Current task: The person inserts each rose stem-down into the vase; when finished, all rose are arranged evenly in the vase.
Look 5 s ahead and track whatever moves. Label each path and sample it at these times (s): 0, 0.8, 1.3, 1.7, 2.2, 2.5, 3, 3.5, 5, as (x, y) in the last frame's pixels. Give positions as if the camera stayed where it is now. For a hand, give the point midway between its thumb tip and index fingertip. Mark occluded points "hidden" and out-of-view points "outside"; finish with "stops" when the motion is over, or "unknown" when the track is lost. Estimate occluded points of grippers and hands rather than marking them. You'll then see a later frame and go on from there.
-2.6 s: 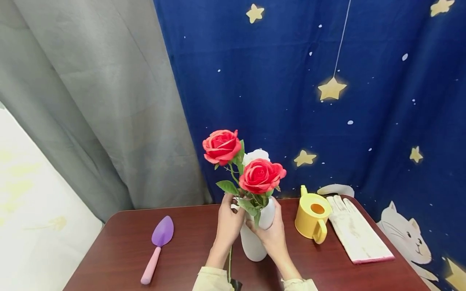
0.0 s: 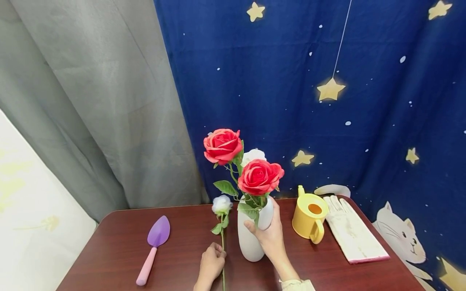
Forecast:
pale blue-white rose: (222, 206) (195, 202) (193, 186) (120, 235) (70, 240) (53, 247) (55, 242) (82, 208) (235, 149)
left hand: (219, 254) (211, 251) (205, 237) (189, 230) (163, 222) (157, 217) (165, 209) (187, 194) (245, 193)

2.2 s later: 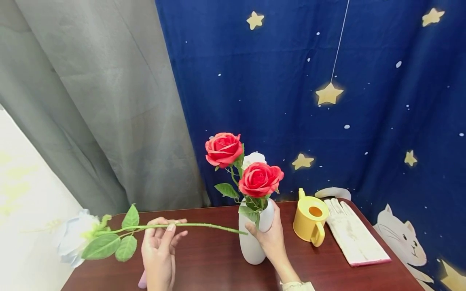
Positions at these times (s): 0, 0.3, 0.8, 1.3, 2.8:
pale blue-white rose: (80, 237) (65, 243) (68, 238) (91, 207) (236, 152)
left hand: (166, 224) (160, 218) (168, 211) (189, 196) (246, 195)

